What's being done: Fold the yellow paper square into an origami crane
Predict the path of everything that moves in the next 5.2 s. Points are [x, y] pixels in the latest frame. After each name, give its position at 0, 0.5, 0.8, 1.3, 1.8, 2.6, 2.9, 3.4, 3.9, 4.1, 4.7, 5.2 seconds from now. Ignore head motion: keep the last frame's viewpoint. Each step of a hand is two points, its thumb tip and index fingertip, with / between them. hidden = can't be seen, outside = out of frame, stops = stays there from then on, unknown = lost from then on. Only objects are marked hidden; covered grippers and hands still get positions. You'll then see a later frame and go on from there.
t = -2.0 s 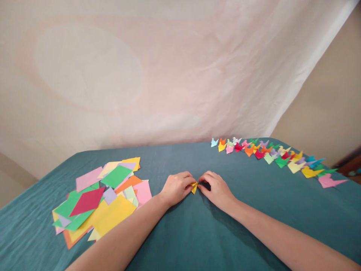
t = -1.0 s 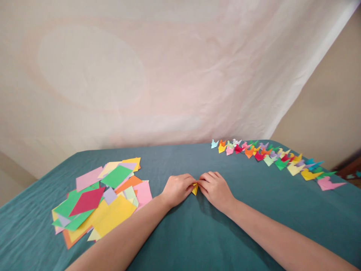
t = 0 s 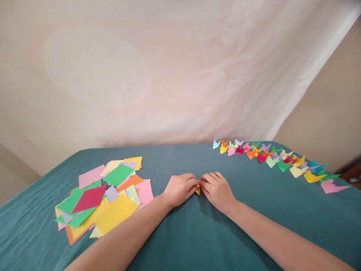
left hand: [197, 186]/[199, 186] [198, 187]/[200, 188] [198, 187]/[199, 189] [198, 189]/[200, 190] [200, 190]/[200, 188] [198, 188]/[201, 186] [198, 188]/[201, 187] [198, 188]/[200, 187] [198, 191]/[201, 187] [196, 193]/[200, 187] [193, 190]/[200, 188] [193, 191]/[200, 188]

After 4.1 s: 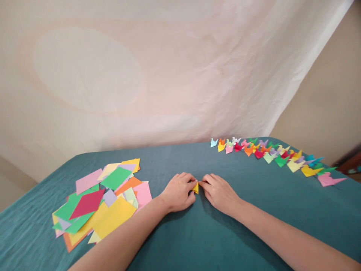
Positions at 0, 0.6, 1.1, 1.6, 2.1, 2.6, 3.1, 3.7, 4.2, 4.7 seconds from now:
right hand: [205, 188]/[201, 187] [205, 187]/[198, 186] [203, 187]/[197, 187] [201, 189]/[198, 190] [200, 192]/[199, 195] [199, 196]/[202, 200] [207, 181]/[199, 184] [201, 187]/[198, 191] [199, 196]/[200, 200] [209, 186]/[198, 187]

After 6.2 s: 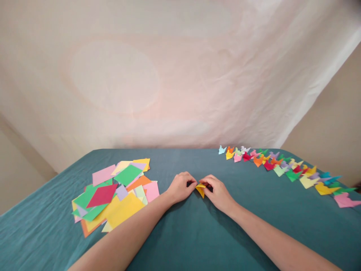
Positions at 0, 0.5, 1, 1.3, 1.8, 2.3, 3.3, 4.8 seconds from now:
left hand: [196, 183]/[198, 186] [198, 185]/[201, 187] [198, 186]/[201, 187] [200, 186]/[201, 187] [202, 187]/[200, 186] [203, 188]/[200, 185] [203, 190]/[202, 184] [200, 190]/[203, 187]
right hand: [205, 187]/[199, 184] [202, 186]/[199, 186] [202, 186]/[199, 186] [203, 187]/[199, 186] [205, 186]/[205, 183] [207, 186]/[205, 188] [204, 190]/[200, 186] [205, 187]/[199, 188]

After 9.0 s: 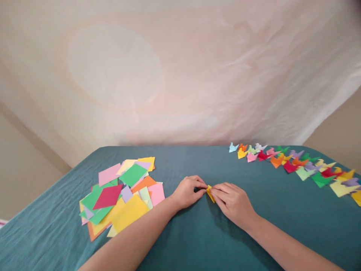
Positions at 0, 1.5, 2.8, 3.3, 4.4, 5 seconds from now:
partly folded yellow origami paper: [210, 193] [210, 194] [212, 215] stops
left hand: [206, 190]/[211, 189] [209, 192]/[210, 190] [206, 209]/[210, 210] [208, 211]/[211, 210] [208, 209]/[210, 209] [210, 211]/[206, 212]
right hand: [214, 194]/[209, 193] [213, 191]/[207, 189] [216, 213]/[208, 208] [217, 213]/[209, 207] [216, 212]/[209, 208] [216, 215]/[210, 208]

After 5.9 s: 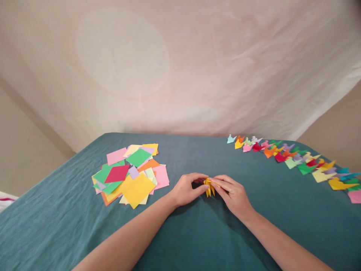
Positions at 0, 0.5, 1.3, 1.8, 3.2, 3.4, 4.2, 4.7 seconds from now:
left hand: [209, 187]/[211, 180] [210, 186]/[210, 177] [209, 185]/[209, 176] [208, 185]/[209, 177] [205, 188]/[207, 188] [205, 187]/[208, 188] [198, 189]/[210, 185] [197, 188]/[210, 185]
right hand: [216, 186]/[207, 180] [217, 186]/[209, 180] [216, 186]/[208, 180] [215, 188]/[207, 180] [211, 189]/[204, 186] [212, 190]/[205, 186] [217, 193]/[204, 189] [214, 192]/[202, 188]

